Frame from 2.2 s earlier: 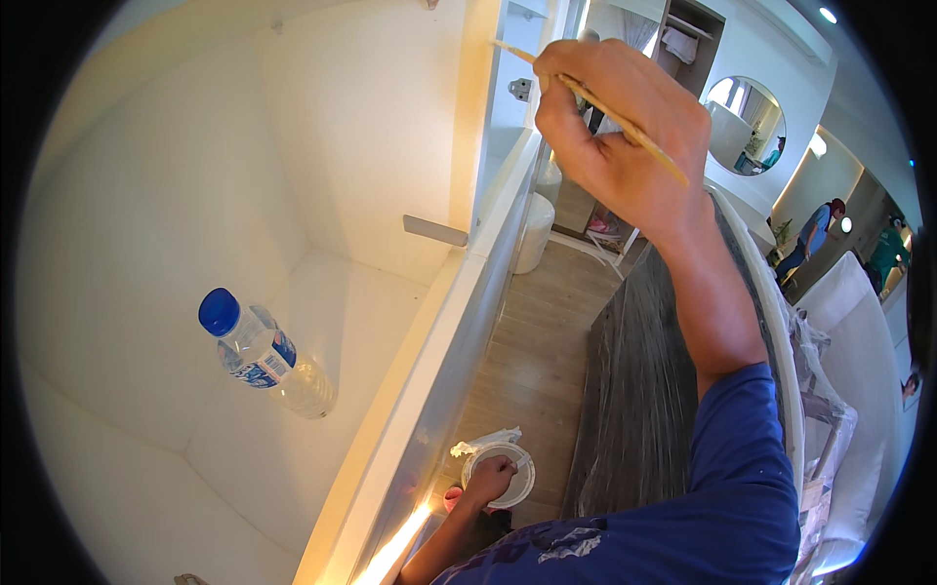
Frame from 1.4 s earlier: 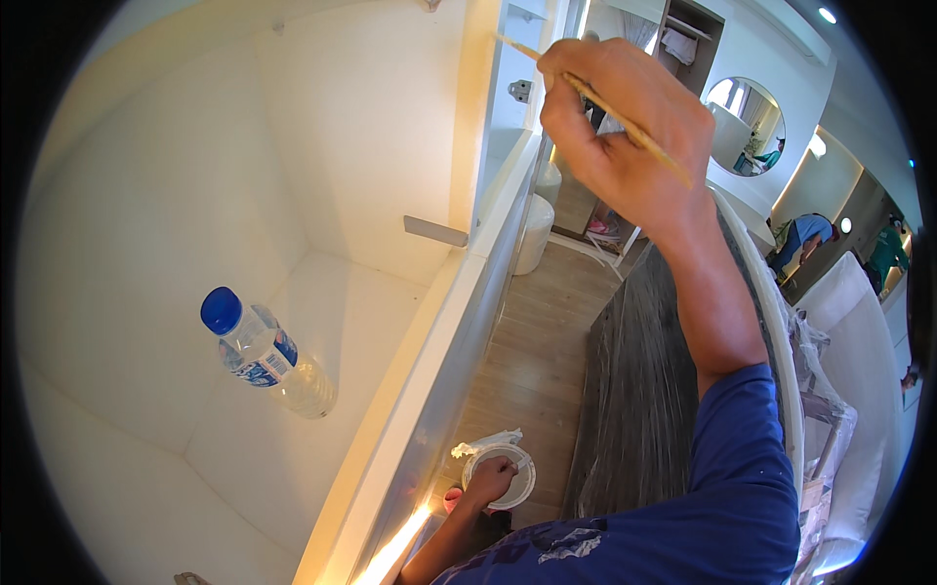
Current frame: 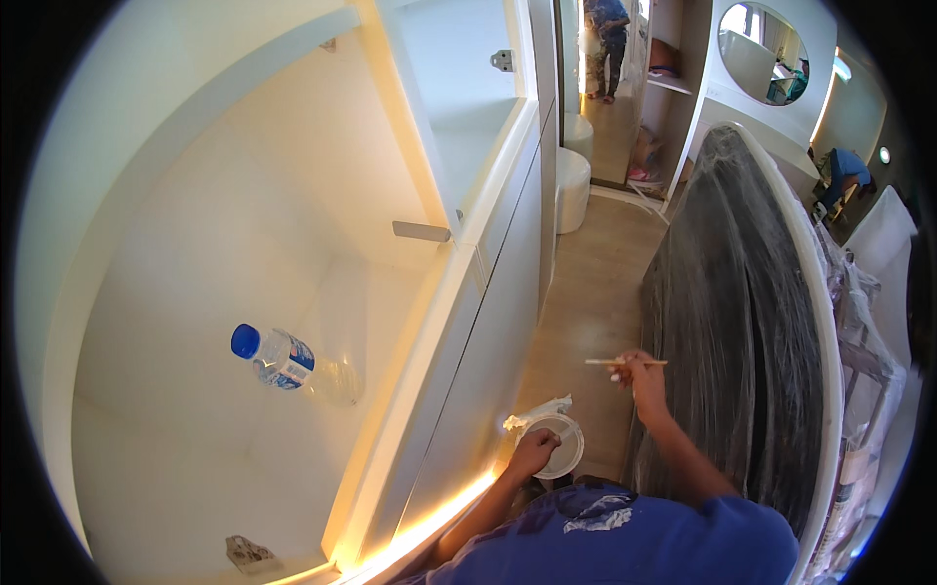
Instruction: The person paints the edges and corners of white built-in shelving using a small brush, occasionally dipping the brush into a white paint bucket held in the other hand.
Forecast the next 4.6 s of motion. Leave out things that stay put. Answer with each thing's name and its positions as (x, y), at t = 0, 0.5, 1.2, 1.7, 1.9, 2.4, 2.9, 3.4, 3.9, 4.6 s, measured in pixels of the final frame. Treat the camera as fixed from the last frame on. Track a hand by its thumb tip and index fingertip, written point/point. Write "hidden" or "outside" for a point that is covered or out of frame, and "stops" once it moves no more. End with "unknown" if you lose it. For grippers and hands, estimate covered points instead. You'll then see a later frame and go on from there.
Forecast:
thin wooden paintbrush: (627, 363) (615, 421) hidden hidden hidden (611, 418) (626, 414) (613, 418) (698, 218) outside
white paint bucket: (549, 446) (555, 444) (599, 414) (599, 418) (594, 421) (574, 424) (557, 427) (543, 436) (543, 431) (551, 441)
left hand: (558, 438)/(557, 444) (558, 435)/(559, 439) (607, 383)/(602, 396) (612, 383)/(607, 392) (606, 385)/(601, 394) (581, 396)/(580, 404) (562, 408)/(563, 416) (552, 418)/(553, 423) (555, 418)/(555, 421) (565, 427)/(563, 432)
right hand: (629, 358)/(622, 360) (623, 415)/(622, 416) (597, 413)/(589, 413) (592, 413)/(583, 412) (588, 416)/(580, 417) (604, 424)/(597, 419) (626, 418)/(623, 412) (606, 421)/(606, 422) (709, 222)/(710, 212) outside

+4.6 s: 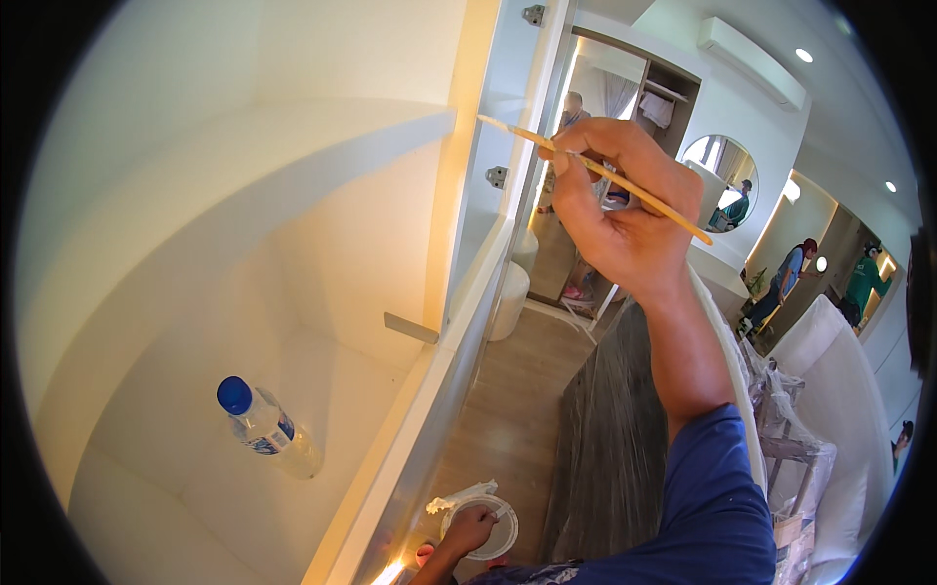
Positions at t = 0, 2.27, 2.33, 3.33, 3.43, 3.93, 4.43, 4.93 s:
thin wooden paintbrush: (600, 170) (583, 190) (581, 181) (574, 202) (564, 214) (564, 223) (554, 246) (545, 250)
right hand: (565, 156)/(568, 141) (540, 177)/(543, 163) (542, 172)/(544, 158) (542, 187)/(539, 175) (539, 201)/(532, 188) (535, 212)/(528, 199) (528, 229)/(521, 222) (528, 228)/(517, 221)

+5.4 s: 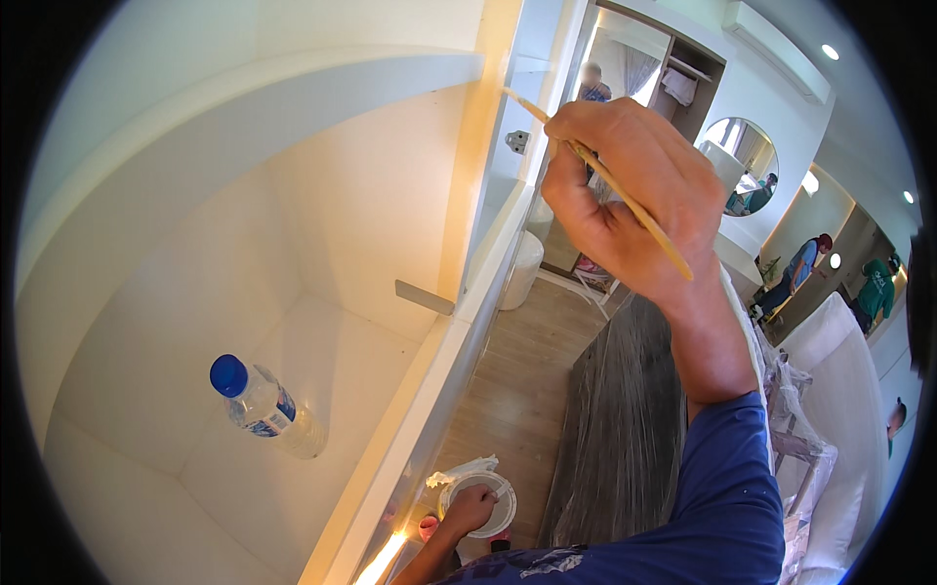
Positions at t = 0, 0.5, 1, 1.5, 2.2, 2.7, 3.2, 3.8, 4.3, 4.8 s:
thin wooden paintbrush: (603, 173) (605, 177) (619, 150) (595, 202) (711, 154) (738, 267) (742, 354) (674, 406) (664, 372) (641, 376)
white paint bucket: (479, 505) (478, 505) (479, 505) (478, 505) (481, 506) (489, 512) (516, 508) (570, 456) (562, 451) (546, 477)
left hand: (496, 495)/(492, 497) (496, 496)/(493, 498) (496, 496)/(492, 499) (496, 497)/(493, 499) (497, 498)/(494, 500) (505, 501)/(499, 506) (524, 490)/(516, 500) (561, 426)/(563, 437) (579, 424)/(579, 440) (564, 442)/(565, 460)
right hand: (573, 153)/(568, 134) (571, 161)/(569, 141) (578, 126)/(579, 107) (562, 178)/(560, 165) (672, 129)/(676, 104) (735, 263)/(735, 250) (732, 346)/(730, 338) (678, 410)/(669, 402) (672, 370)/(664, 369) (651, 377)/(644, 372)

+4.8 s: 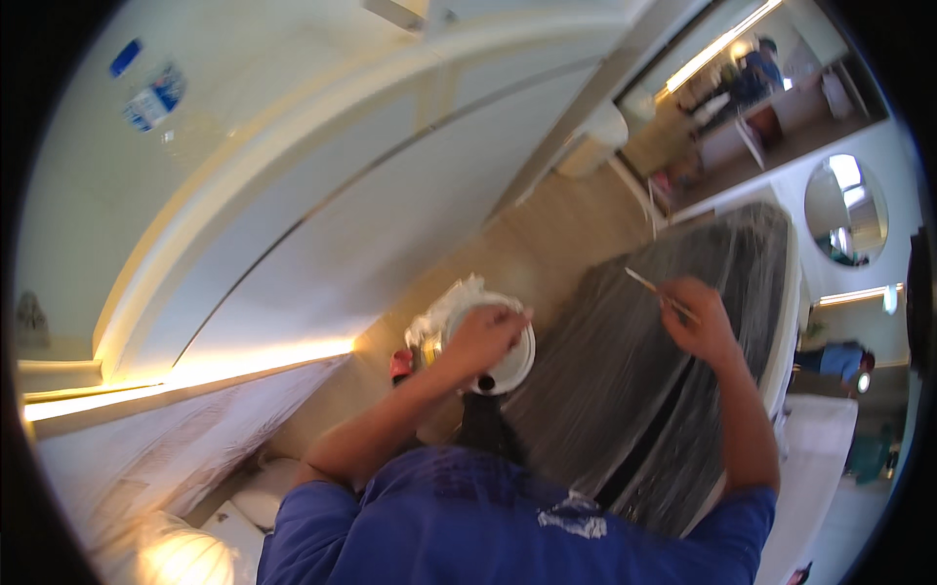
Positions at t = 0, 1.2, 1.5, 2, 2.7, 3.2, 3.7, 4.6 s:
thin wooden paintbrush: (662, 295) hidden hidden hidden hidden (636, 361) (652, 348) (650, 368)
white paint bucket: (486, 344) (681, 416) (689, 409) (689, 406) (680, 397) (623, 357) (581, 338) (544, 318)
left hand: (529, 313)/(520, 336) (742, 353)/(705, 383) (756, 333)/(724, 378) (751, 344)/(710, 365) (733, 324)/(698, 356) (674, 290)/(643, 322) (621, 265)/(597, 297) (607, 259)/(588, 292)
right hand: (672, 305)/(668, 293) (616, 381)/(579, 366) (620, 370)/(611, 365) (617, 360)/(611, 357) (617, 363)/(609, 359) (637, 363)/(627, 358) (652, 355)/(648, 342) (654, 375)/(648, 366)

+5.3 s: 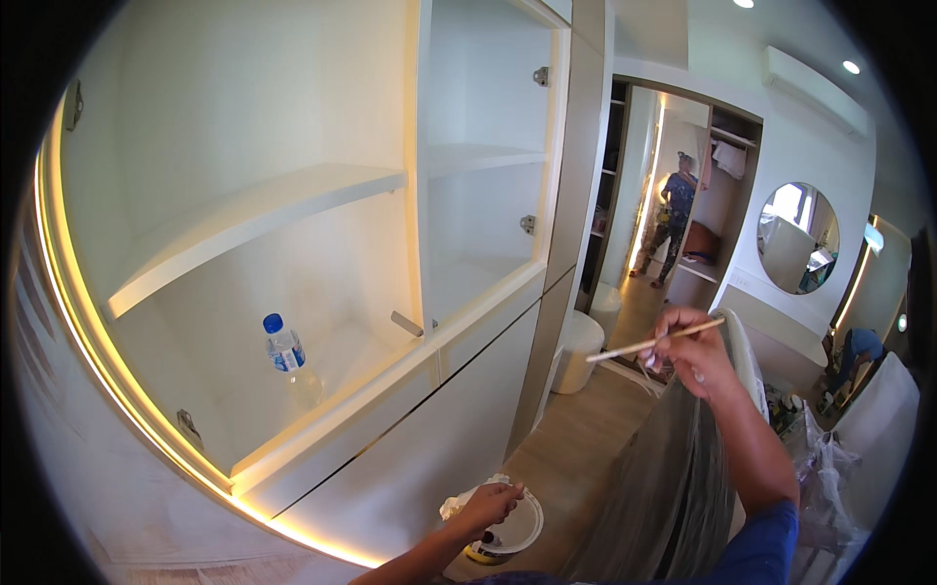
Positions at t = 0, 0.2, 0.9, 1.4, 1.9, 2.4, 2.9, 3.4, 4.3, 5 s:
thin wooden paintbrush: (656, 341) (648, 250) (490, 113) (455, 148) (461, 143) (461, 142) (461, 138) (462, 132) (452, 131) (449, 147)
white paint bucket: (499, 524) (493, 536) (489, 545) (479, 544) (474, 540) stops
left hand: (520, 484)/(522, 499) (519, 507)/(515, 522) (520, 536)/(510, 544) (514, 534)/(501, 545) (504, 531)/(494, 540) stops
right hand: (656, 342)/(659, 337) (654, 245)/(652, 240) (469, 118)/(469, 111) (438, 153)/(438, 146) (445, 148)/(443, 142) (443, 150)/(443, 141) (441, 145)/(443, 137) (444, 139)/(444, 131) (433, 138)/(433, 132) (432, 155)/(433, 146)

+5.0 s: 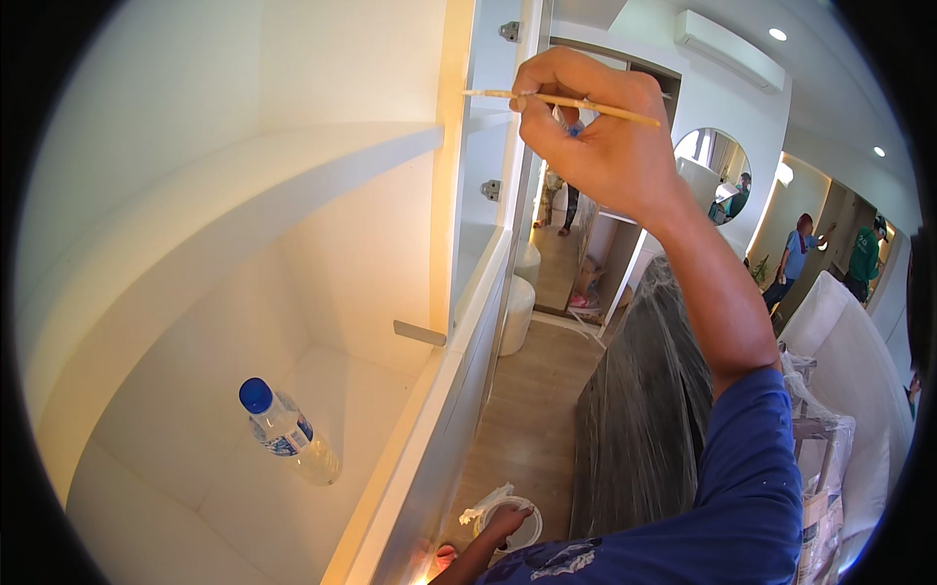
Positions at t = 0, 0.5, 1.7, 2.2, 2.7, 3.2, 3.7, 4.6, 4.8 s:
thin wooden paintbrush: (564, 101) (561, 111) (565, 104) (560, 110) (555, 148) (558, 117) (557, 133) (549, 149) (545, 168)
right hand: (534, 107)/(532, 95) (533, 115)/(528, 103) (535, 107)/(530, 93) (528, 112)/(525, 98) (531, 146)/(526, 134) (532, 121)/(528, 112) (528, 132)/(525, 120) (527, 144)/(519, 129) (520, 163)/(513, 149)

